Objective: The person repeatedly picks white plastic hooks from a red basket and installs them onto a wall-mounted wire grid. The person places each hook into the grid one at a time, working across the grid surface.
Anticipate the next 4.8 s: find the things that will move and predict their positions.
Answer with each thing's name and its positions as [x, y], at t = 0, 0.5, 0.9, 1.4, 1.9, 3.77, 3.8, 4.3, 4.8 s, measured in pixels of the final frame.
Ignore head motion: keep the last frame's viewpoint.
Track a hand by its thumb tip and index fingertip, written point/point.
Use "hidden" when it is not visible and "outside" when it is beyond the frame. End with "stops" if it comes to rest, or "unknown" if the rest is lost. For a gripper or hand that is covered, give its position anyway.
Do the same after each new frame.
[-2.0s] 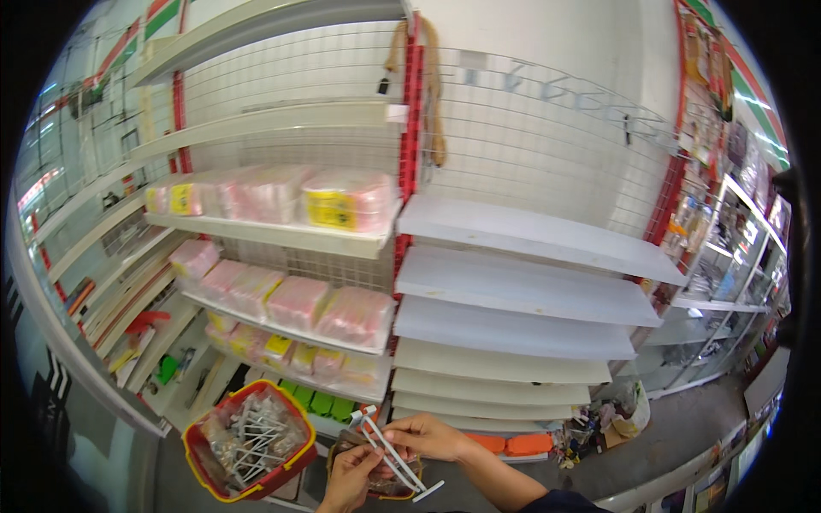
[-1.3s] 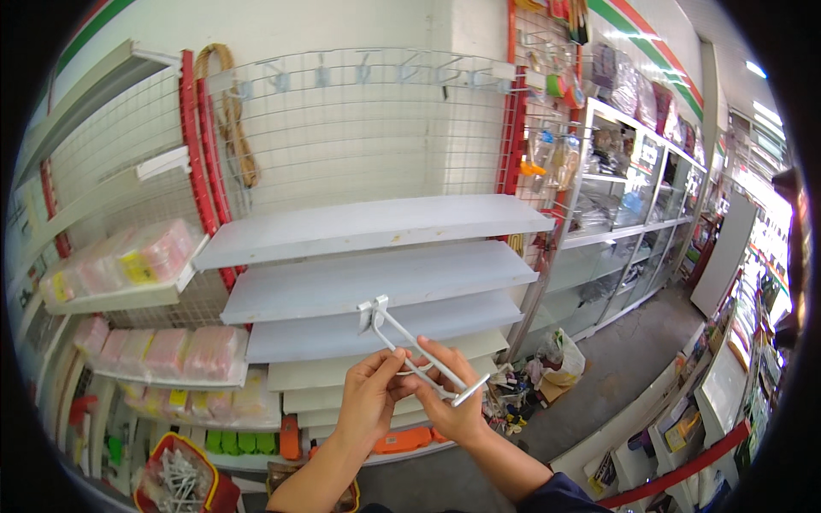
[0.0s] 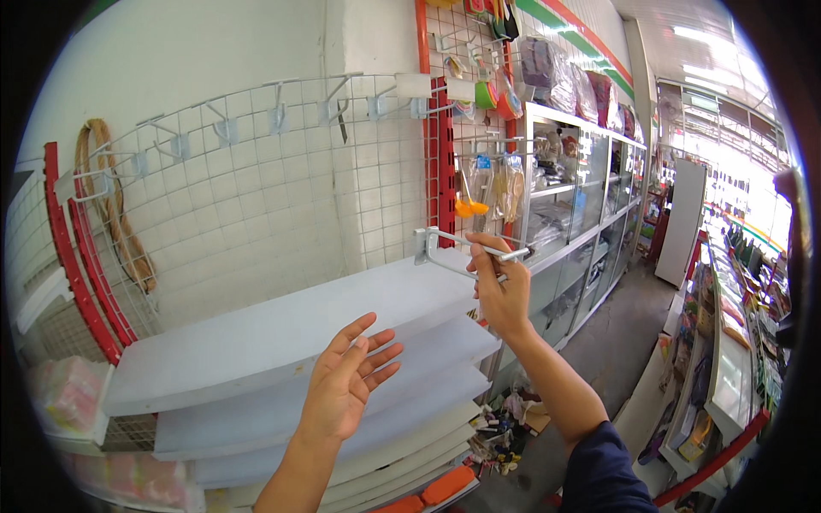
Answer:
white double-prong hook with bluish plate: [462, 253] [461, 203] [433, 184] [419, 183] [414, 189] [413, 171] [413, 171] [413, 171] hidden
left hand: [361, 336]/[373, 318] [396, 305]/[399, 289] [406, 307]/[404, 293] [406, 306]/[405, 290] [412, 304]/[412, 293] [409, 321]/[411, 311] [407, 324]/[409, 314] [358, 457]/[367, 443] unknown
right hand: [476, 248]/[469, 238] [473, 192]/[466, 190] [442, 179]/[438, 176] [426, 177]/[422, 173] [417, 187]/[415, 181] [429, 215]/[436, 185] [434, 223]/[439, 193] [440, 445]/[415, 435] outside

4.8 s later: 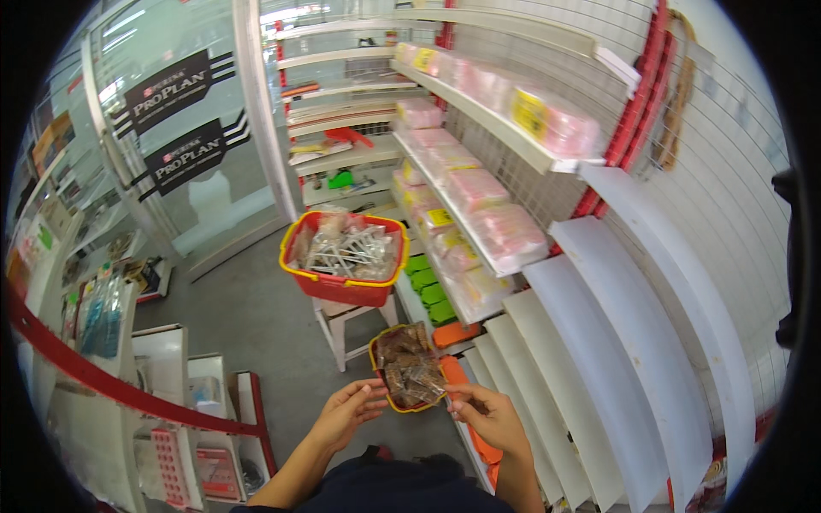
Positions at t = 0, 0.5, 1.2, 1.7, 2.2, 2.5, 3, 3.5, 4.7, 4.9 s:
white hook with white plate: hidden hidden [372, 260] [392, 241] [397, 245] [397, 233] [377, 241] [375, 242] [453, 367] [498, 417]
white hook with white plate: hidden hidden hidden [352, 244] [353, 228] [347, 203] [349, 216] [338, 217] [430, 323] [469, 371]
left hand: [366, 386]/[380, 382] [289, 357]/[302, 356] [311, 263]/[320, 268] [352, 249]/[350, 247] [350, 228]/[351, 226] [346, 206]/[349, 201] [348, 225]/[350, 220] [338, 217]/[336, 217] [434, 337]/[442, 336] [468, 379]/[469, 378]
right hand: [455, 405]/[448, 387] [374, 314]/[373, 311] [377, 266]/[382, 266] [387, 250]/[387, 254] [393, 255]/[392, 260] [394, 242]/[393, 243] [368, 250]/[368, 256] [369, 251]/[367, 255] [442, 368]/[462, 362] [501, 429]/[511, 418]

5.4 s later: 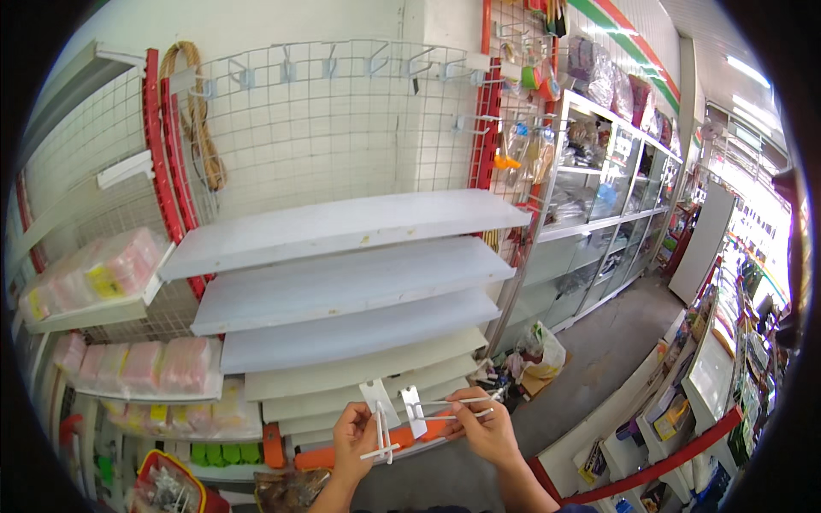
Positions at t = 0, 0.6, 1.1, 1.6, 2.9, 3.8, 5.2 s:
white hook with white plate: [440, 410] [476, 251] [455, 144] [447, 114] [438, 123] stops
white hook with white plate: [381, 421] [378, 299] [384, 240] [379, 222] [417, 173] [400, 121] [396, 128]
left hand: [378, 412]/[375, 413] [366, 280]/[363, 281] [369, 221]/[365, 222] [368, 206]/[365, 208] [395, 166]/[389, 169] [379, 180]/[377, 173] [380, 191]/[378, 188]
right hand: [456, 404]/[448, 402] [506, 260]/[488, 257] [462, 156]/[455, 153] [443, 120]/[438, 119] [421, 203]/[421, 164] [405, 124]/[400, 119] [401, 173]/[404, 143]

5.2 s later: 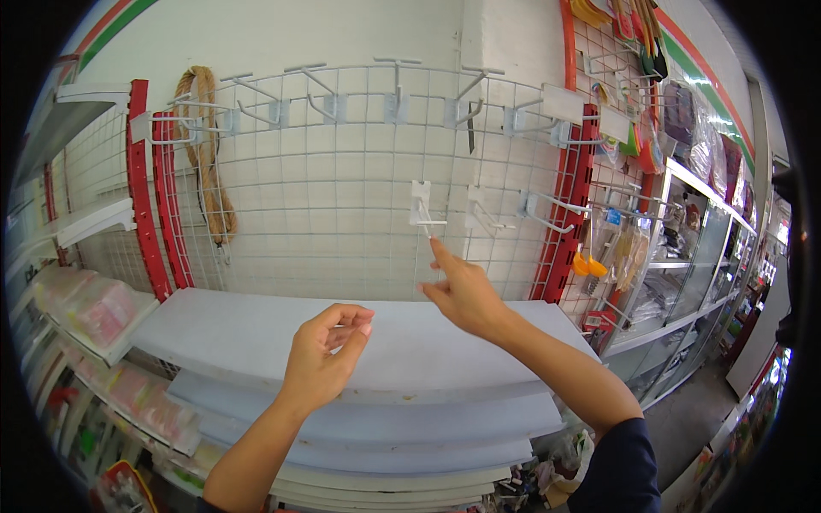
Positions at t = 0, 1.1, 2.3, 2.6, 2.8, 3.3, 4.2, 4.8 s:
white double-prong hook with bluish plate: hidden hidden outside outside outside [124, 506] hidden hidden
left hand: [368, 328]/[370, 318] outside unknown
right hand: [423, 287]/[436, 236] outside outside outside outside outside unknown

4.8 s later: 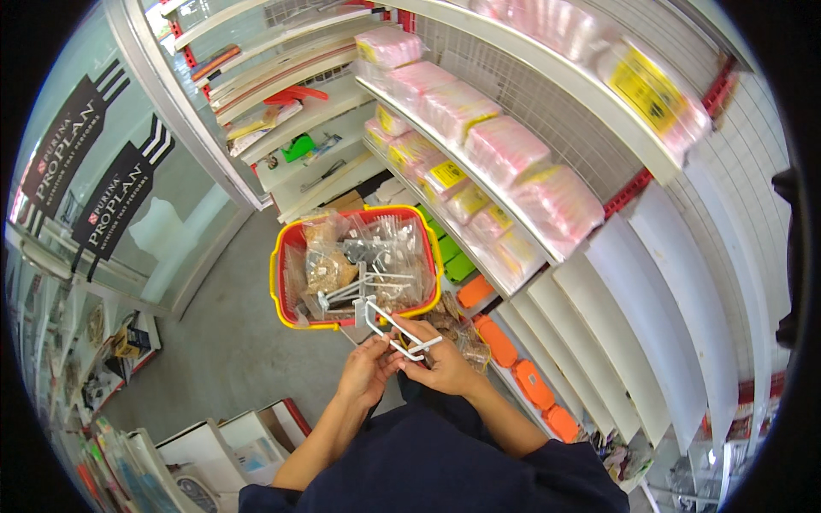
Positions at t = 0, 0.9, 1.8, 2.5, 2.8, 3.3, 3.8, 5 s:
white double-prong hook with bluish plate: [394, 330] [656, 426] hidden hidden hidden hidden hidden hidden
left hand: [383, 337]/[392, 335] [573, 440]/[580, 435] [675, 373]/[672, 370] [689, 368]/[686, 365] [689, 369]/[687, 367] [683, 362]/[682, 360] [646, 356]/[644, 352] [332, 365]/[341, 359]
right hand: [402, 362]/[397, 317] [652, 430]/[658, 420] unknown

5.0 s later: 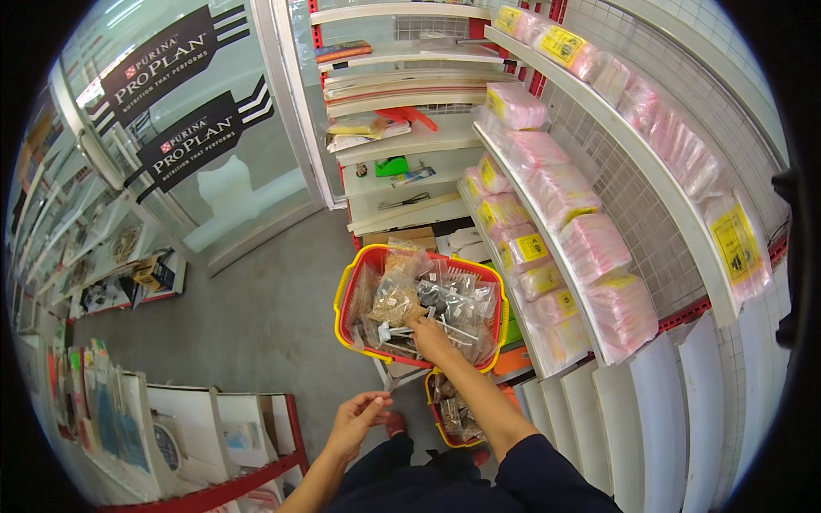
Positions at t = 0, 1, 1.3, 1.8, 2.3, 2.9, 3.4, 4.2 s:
white double-prong hook with bluish plate: [413, 330] [454, 298] [455, 305] [463, 331] [504, 366] [595, 380] [721, 456] hidden
left hand: [380, 398]/[388, 394] [389, 378]/[396, 374] [393, 362]/[392, 355] [422, 328]/[416, 327] [470, 336]/[475, 325] [581, 345]/[581, 348] [723, 411]/[720, 407] unknown
right hand: [413, 331]/[410, 322] [445, 306]/[440, 307] [442, 313]/[441, 313] [449, 336]/[453, 338] [506, 345]/[499, 349] [605, 395]/[612, 369] unknown

